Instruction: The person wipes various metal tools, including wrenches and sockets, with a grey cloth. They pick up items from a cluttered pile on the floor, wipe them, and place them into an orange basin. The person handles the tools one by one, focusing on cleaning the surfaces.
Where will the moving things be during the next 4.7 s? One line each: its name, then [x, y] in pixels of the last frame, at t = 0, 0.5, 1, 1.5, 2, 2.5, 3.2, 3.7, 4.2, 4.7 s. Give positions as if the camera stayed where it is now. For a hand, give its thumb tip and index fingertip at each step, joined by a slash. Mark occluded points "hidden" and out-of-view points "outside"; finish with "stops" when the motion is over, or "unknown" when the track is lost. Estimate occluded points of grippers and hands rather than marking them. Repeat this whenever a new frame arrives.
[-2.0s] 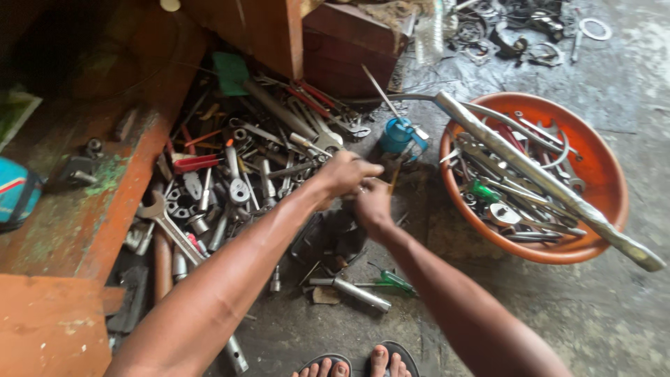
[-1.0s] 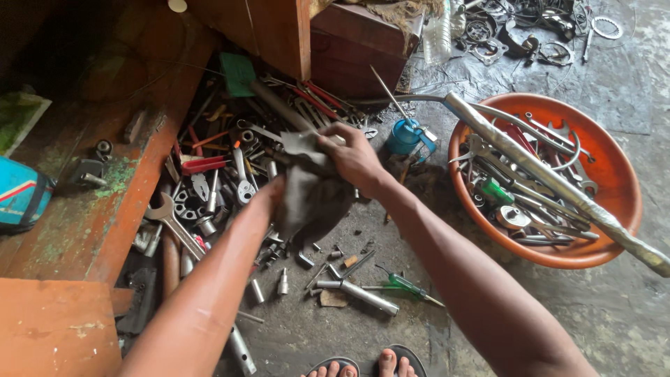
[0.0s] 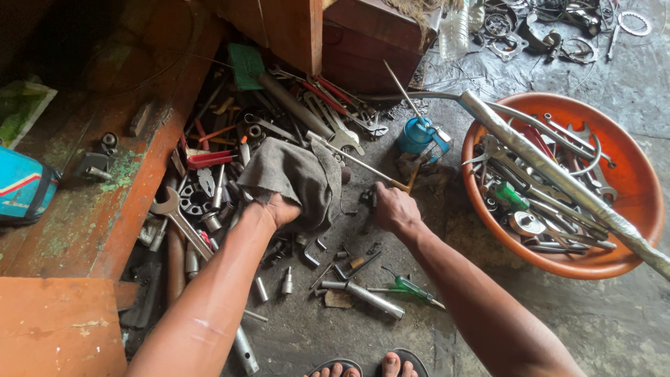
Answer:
grey cloth: [295, 178] [311, 193] [308, 193] [308, 186] [319, 186] [312, 189] [316, 194] [323, 187] [324, 194] [324, 197]
small metal socket: [370, 196] [337, 176] [330, 175] [323, 174] [328, 178] [329, 172] [334, 180] [335, 182] [338, 188] hidden
left hand: [281, 148]/[299, 152] [305, 185]/[317, 187] [309, 180]/[314, 184] [309, 165]/[321, 172] [314, 168]/[321, 166] [317, 169]/[327, 172] [301, 168]/[317, 179] [313, 171]/[326, 179] [307, 176]/[322, 184] [334, 178]/[345, 192]
right hand: [383, 203]/[382, 196] [340, 185]/[336, 154] [345, 191]/[345, 180] [345, 183]/[346, 183] [371, 164]/[369, 163] [331, 185]/[330, 167] [359, 173]/[358, 169] [376, 164]/[372, 152] [363, 172]/[358, 144] [352, 174]/[340, 136]

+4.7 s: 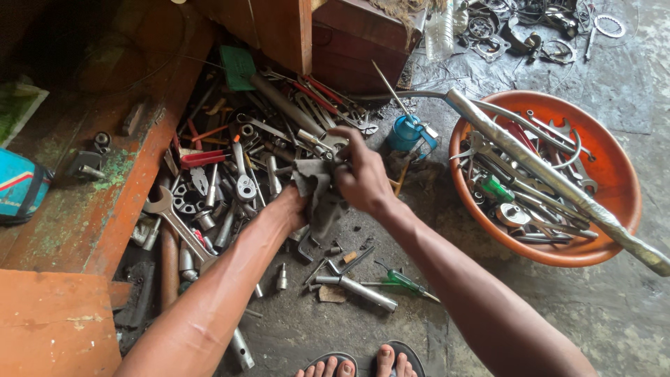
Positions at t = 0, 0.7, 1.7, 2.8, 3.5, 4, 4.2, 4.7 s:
grey cloth: [319, 191] [336, 191] [309, 171] [291, 159] [302, 168] [339, 210] [335, 220] [328, 187]
small metal socket: hidden hidden [327, 186] [375, 194] stops
L-shaped metal hex key: [357, 260] [357, 260] [357, 260] [365, 252] [377, 179] [353, 183] [352, 177] [351, 163]
left hand: [329, 172]/[340, 186] [326, 174]/[333, 178] [298, 157]/[316, 164] [326, 130]/[344, 133] [311, 139]/[302, 153] [351, 174]/[351, 194] [355, 172]/[353, 196] [335, 152]/[357, 180]
right hand: [346, 167]/[334, 130] [356, 154]/[350, 128] [326, 154]/[320, 170] [378, 246]/[369, 242] [398, 181]/[395, 185] [369, 176]/[364, 173] [364, 184]/[353, 179] [374, 164]/[373, 171]

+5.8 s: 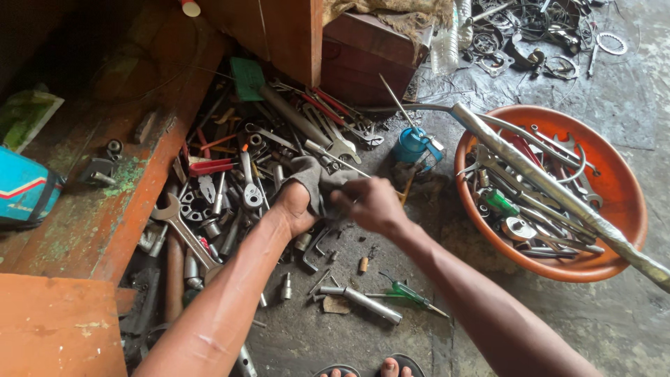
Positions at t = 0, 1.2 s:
grey cloth: [319, 186] [338, 218]
left hand: [318, 163]/[322, 179] [349, 192]/[354, 205]
right hand: [332, 199]/[335, 200] [413, 155]/[405, 155]

